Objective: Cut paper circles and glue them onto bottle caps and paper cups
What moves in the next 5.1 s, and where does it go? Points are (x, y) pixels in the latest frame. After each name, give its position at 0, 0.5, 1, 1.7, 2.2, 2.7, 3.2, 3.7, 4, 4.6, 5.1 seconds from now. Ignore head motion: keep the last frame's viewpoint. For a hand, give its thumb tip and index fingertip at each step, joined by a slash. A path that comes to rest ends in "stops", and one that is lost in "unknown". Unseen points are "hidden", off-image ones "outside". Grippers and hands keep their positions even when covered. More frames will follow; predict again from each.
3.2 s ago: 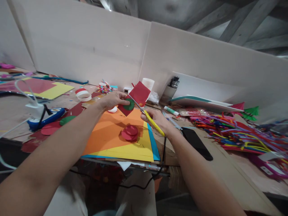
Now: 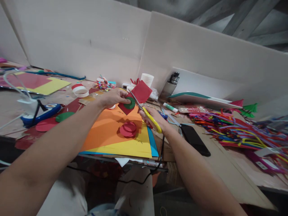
yellow-handled scissors: (144, 110) (144, 111) (142, 112) (147, 105) (158, 102) (156, 102) (147, 108) stops
green paper circle: (130, 103) (129, 103) (127, 106) (133, 109) (143, 103) (141, 103) (134, 95) stops
red paper piece: (137, 96) (137, 96) (135, 99) (130, 113) (141, 100) (138, 100) (129, 94) stops
left hand: (132, 103)/(132, 102) (131, 104)/(132, 102) (130, 107)/(131, 105) (135, 110)/(136, 109) (142, 98)/(139, 97) (147, 102)/(144, 99) (136, 92)/(133, 92) (137, 92)/(133, 92) (137, 92)/(133, 92) (136, 93)/(132, 91) (140, 95)/(135, 92)
right hand: (138, 113)/(141, 116) (137, 113)/(141, 116) (134, 114)/(140, 118) (138, 111)/(142, 102) (147, 102)/(154, 99) (146, 101)/(152, 98) (139, 107)/(139, 104) (138, 108)/(138, 108) (138, 108)/(139, 109) (139, 108)/(141, 113) (140, 107)/(141, 110)

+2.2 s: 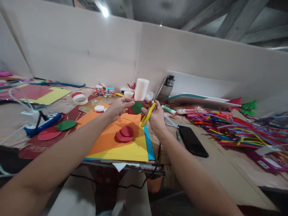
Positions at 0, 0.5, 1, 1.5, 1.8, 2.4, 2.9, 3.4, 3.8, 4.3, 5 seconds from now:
yellow-handled scissors: (152, 106) (150, 107) (141, 113) (141, 112) (141, 113) stops
green paper circle: (138, 108) (136, 108) (129, 101) (129, 101) (129, 101) (129, 101) (129, 103) (128, 103) stops
red paper piece: (136, 105) (133, 105) (125, 100) stops
left hand: (136, 104)/(134, 103) (141, 107)/(139, 104) (131, 98)/(128, 98) (132, 98)/(128, 98) (131, 98)/(128, 98) (131, 99)/(127, 97) (134, 101)/(130, 98) (132, 101)/(130, 98) (132, 103)/(130, 99) stops
right hand: (142, 107)/(148, 103) (140, 107)/(146, 103) (133, 113)/(134, 110) (132, 113)/(134, 113) (133, 114)/(134, 113) (133, 113)/(137, 117) (135, 112)/(137, 115) (135, 114)/(141, 118) (135, 115)/(140, 119) (136, 114)/(138, 117) (136, 115)/(141, 120)

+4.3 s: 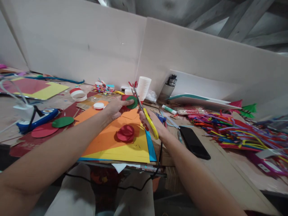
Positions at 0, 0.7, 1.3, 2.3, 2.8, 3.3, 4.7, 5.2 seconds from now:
yellow-handled scissors: (144, 112) (144, 113) (143, 114) (141, 116) (144, 110) (156, 109) (145, 112) (145, 112)
green paper circle: (131, 103) (130, 103) (127, 105) (123, 106) (132, 117) (141, 108) (132, 100) (132, 100)
red paper piece: (126, 99) (124, 98) (123, 99) (120, 99) (135, 112) (142, 102) (130, 93) (129, 93)
left hand: (136, 101)/(133, 98) (134, 102)/(132, 98) (131, 105)/(130, 101) (126, 107)/(125, 103) (135, 120)/(133, 118) (144, 108)/(143, 105) (137, 98)/(132, 98) (137, 98)/(132, 97)
right hand: (138, 112)/(140, 116) (138, 114)/(143, 119) (136, 116)/(142, 121) (136, 119)/(139, 119) (136, 116)/(140, 107) (145, 106)/(151, 103) (137, 111)/(139, 114) (138, 111)/(140, 116)

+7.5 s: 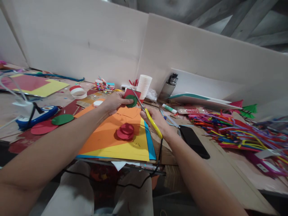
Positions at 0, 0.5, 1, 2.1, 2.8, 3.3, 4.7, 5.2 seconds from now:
yellow-handled scissors: (147, 112) (146, 113) (145, 114) (148, 109) (156, 107) (138, 103) hidden hidden
green paper circle: (131, 101) (130, 102) (127, 103) (135, 114) (139, 106) (116, 87) (127, 92) (127, 93)
red paper piece: (132, 93) (131, 94) (131, 96) (139, 110) (144, 101) (120, 80) (132, 86) (133, 87)
left hand: (135, 101)/(134, 100) (134, 103)/(133, 101) (131, 104)/(132, 102) (137, 112)/(137, 109) (144, 106)/(139, 106) (120, 83)/(116, 85) (131, 91)/(128, 92) (131, 92)/(128, 92)
right hand: (140, 112)/(145, 117) (139, 114)/(145, 119) (137, 116)/(145, 122) (138, 113)/(143, 105) (144, 104)/(151, 102) (130, 104)/(131, 106) unknown

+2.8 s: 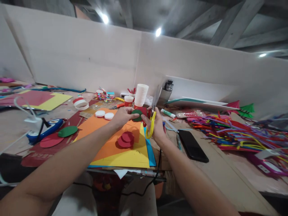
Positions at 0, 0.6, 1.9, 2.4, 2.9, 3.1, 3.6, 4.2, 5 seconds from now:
yellow-handled scissors: (153, 115) (136, 113) hidden hidden (139, 114) (139, 115) (139, 115) (139, 115) (139, 118)
green paper circle: (137, 115) (115, 98) (125, 103) (125, 104) (125, 104) (125, 104) (125, 105) (124, 105) (123, 107)
red paper piece: (141, 110) (119, 92) (130, 97) (130, 98) (130, 98) (131, 98) (131, 99) (130, 100) (129, 103)
left hand: (141, 115)/(137, 115) (118, 95)/(116, 96) (129, 102)/(126, 102) (129, 103)/(126, 103) (130, 103)/(126, 103) (129, 103)/(126, 103) (129, 103)/(125, 104) (128, 105)/(124, 105) (126, 107)/(124, 107)
right hand: (141, 113)/(148, 111) (128, 115)/(130, 116) unknown

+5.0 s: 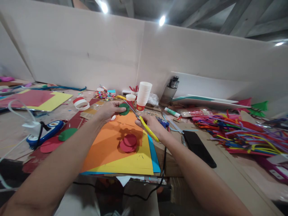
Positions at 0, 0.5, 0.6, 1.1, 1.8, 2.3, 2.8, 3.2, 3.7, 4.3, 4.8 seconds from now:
yellow-handled scissors: (141, 120) (141, 121) (141, 121) (149, 112) (156, 114) (155, 114) (151, 116) (145, 118) stops
green paper circle: (124, 109) (125, 112) (124, 113) (128, 114) (140, 117) (140, 117) (133, 114) (129, 109) stops
red paper piece: (131, 105) (132, 110) (132, 112) (135, 121) stops
left hand: (127, 109)/(125, 109) (128, 114)/(125, 113) (128, 115)/(125, 114) (131, 115)/(128, 115) (142, 116)/(139, 117) (142, 115)/(141, 116) (137, 112)/(134, 113) (132, 107)/(129, 108) (134, 108)/(130, 108) stops
right hand: (135, 121)/(138, 124) (134, 123)/(139, 126) (133, 124)/(140, 127) (139, 116)/(143, 114) (144, 115)/(149, 110) (144, 116)/(149, 111) (140, 118)/(144, 111) (137, 120)/(140, 122) (136, 122)/(141, 124) stops

